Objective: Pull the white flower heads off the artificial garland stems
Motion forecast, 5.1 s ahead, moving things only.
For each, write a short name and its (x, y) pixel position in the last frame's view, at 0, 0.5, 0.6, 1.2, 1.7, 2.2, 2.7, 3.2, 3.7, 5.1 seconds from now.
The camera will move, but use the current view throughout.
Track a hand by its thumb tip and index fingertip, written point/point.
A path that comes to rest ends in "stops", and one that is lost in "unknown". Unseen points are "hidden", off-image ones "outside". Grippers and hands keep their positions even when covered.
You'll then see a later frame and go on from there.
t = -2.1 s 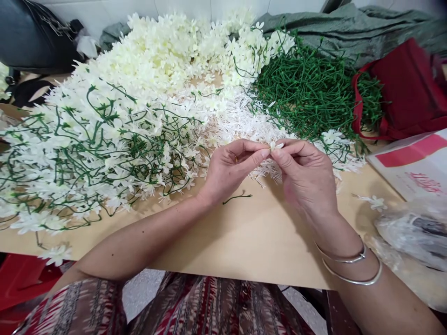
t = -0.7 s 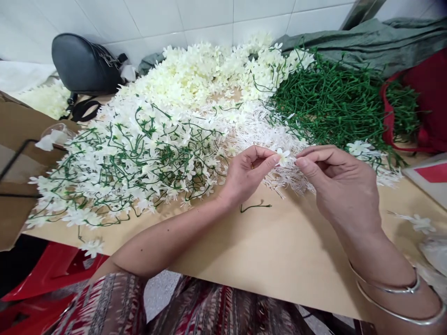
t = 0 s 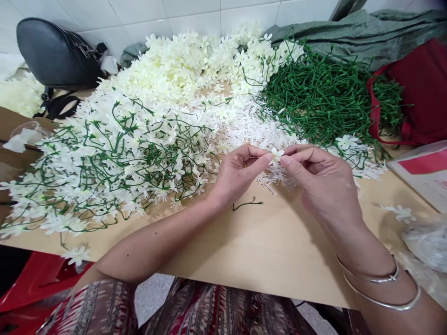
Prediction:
white flower head: (276, 155) (280, 155) (280, 156) (282, 152) (283, 154) (287, 152) (290, 154) (300, 158) (289, 158) (295, 166)
left hand: (284, 153)/(271, 161) (289, 155)/(279, 160) (291, 155)/(281, 161) (285, 152)/(278, 156) (286, 152)/(278, 157) (293, 155)/(285, 160) (294, 160)/(288, 163) (283, 154)/(281, 153) (292, 160)/(280, 164) (260, 192)/(258, 195)
right hand: (281, 158)/(284, 165) (278, 156)/(282, 163) (278, 156)/(282, 163) (285, 154)/(289, 160) (284, 154)/(287, 161) (286, 152)/(290, 161) (284, 160)/(289, 147) (298, 156)/(301, 156) (282, 164)/(284, 153) (292, 168)/(292, 164)

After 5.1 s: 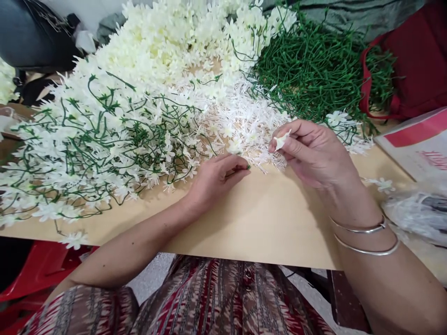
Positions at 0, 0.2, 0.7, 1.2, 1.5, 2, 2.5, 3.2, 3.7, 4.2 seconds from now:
thin green plastic stem: hidden (243, 163) (250, 166) (248, 169) (247, 168) (241, 168) (235, 167) (247, 162) (243, 163) (210, 144)
white flower head: (281, 140) (265, 154) (258, 162) (252, 166) (250, 166) (248, 168) (249, 158) (249, 161) (244, 161) hidden
left hand: (249, 171)/(248, 174) (249, 167)/(251, 166) (250, 170)/(255, 166) (250, 172)/(249, 176) (248, 171)/(245, 176) (247, 171)/(242, 180) (246, 165)/(245, 169) (247, 166)/(247, 169) (243, 165)/(240, 174) (193, 118)/(207, 145)
right hand: (277, 142)/(279, 139) (262, 154)/(265, 156) (253, 163)/(258, 165) (244, 169)/(256, 169) (242, 169)/(254, 169) (239, 170)/(253, 173) (253, 152)/(251, 151) (249, 161)/(250, 162) (246, 165)/(246, 167) (264, 139)/(264, 138)

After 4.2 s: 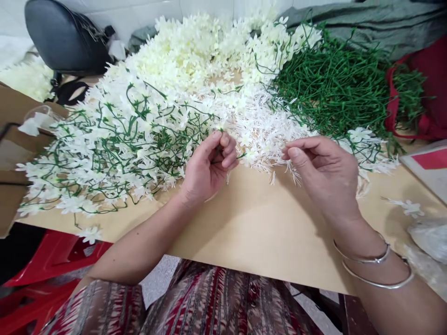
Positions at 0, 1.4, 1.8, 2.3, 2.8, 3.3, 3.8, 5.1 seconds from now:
thin green plastic stem: (230, 151) (244, 199) (244, 199) (244, 199) (244, 199) (244, 199) (252, 189) (248, 194)
white flower head: hidden (271, 219) (271, 219) (271, 219) (271, 219) (271, 219) (256, 208) (247, 207)
white flower head: hidden (261, 155) (267, 161) (272, 160) (271, 162) (293, 147) (283, 160) (274, 175)
left hand: (219, 125)/(228, 152) (257, 155)/(252, 155) (268, 164)/(263, 163) (270, 168)/(271, 161) (274, 169)/(271, 164) (270, 186)/(265, 176) (267, 170)/(264, 171) (273, 176)/(265, 178)
right hand: (286, 150)/(285, 149) (278, 160)/(276, 161) (271, 166)/(274, 166) (271, 166)/(278, 157) (267, 166)/(271, 153) (291, 148)/(292, 151) (277, 161)/(283, 160) (269, 176)/(272, 171)

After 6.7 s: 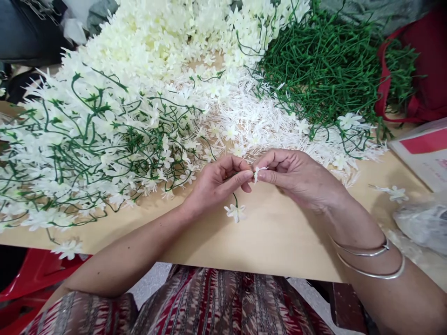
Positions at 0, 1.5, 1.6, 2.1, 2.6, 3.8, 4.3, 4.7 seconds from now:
white flower head: hidden hidden hidden hidden hidden (270, 148) (276, 149) (280, 154)
left hand: (259, 173)/(248, 177) (251, 166)/(245, 173) (251, 166)/(244, 173) (251, 170)/(245, 174) (111, 83)/(46, 13) (265, 147)/(264, 145) (274, 146)/(270, 149) (278, 154)/(276, 153)
right hand: (251, 174)/(258, 176) (249, 169)/(255, 169) (248, 169)/(254, 169) (252, 169)/(255, 163) (283, 141)/(284, 147) (289, 160)/(291, 164) (284, 158)/(286, 162) (281, 158)/(284, 165)

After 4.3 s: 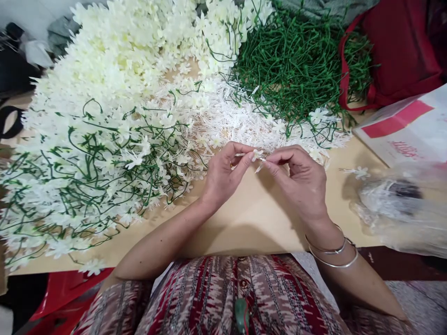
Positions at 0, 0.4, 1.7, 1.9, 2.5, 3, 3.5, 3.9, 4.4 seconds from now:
white flower head: (258, 155) (261, 159) (262, 164) (263, 164) (270, 159) (276, 158) (271, 164) (267, 166) (261, 169)
branched green plastic stem: hidden hidden hidden hidden hidden (233, 172) (238, 184) (241, 188) (240, 193)
left hand: (255, 154)/(253, 155) (260, 160)/(259, 158) (246, 142)/(247, 136) (249, 135)/(254, 125) (261, 111)/(262, 112) (250, 118)/(249, 116) (256, 163)/(258, 160) (259, 167)/(260, 166) (254, 170)/(252, 174)
right hand: (265, 162)/(267, 165) (263, 162)/(266, 167) (265, 164)/(267, 165) (267, 164)/(269, 165) (275, 160)/(277, 162) (278, 156)/(283, 155) (269, 165)/(271, 162) (265, 165)/(266, 168) (259, 171)/(263, 172)

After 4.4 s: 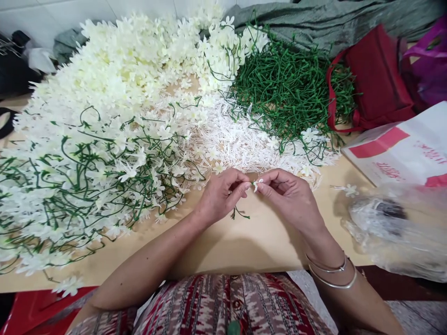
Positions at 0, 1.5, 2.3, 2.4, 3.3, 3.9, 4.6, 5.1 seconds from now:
white flower head: (257, 184) (260, 182) (257, 190) (256, 189) (233, 159) (221, 152) (231, 158) (263, 202)
branched green plastic stem: (236, 207) (238, 204) (236, 209) (235, 209) (232, 187) (245, 180) (235, 196) (248, 203)
left hand: (250, 184)/(248, 188) (252, 185)/(253, 184) (254, 188)/(253, 192) (253, 188)/(253, 192) (233, 166)/(234, 165) (220, 157)/(219, 158) (228, 162)/(227, 163) (257, 199)/(261, 197)
right hand: (255, 186)/(259, 187) (257, 183)/(260, 181) (254, 191)/(258, 189) (254, 192)/(257, 191) (243, 198)/(248, 175) (257, 188)/(257, 188) (246, 191)/(251, 190) (270, 173)/(271, 175)

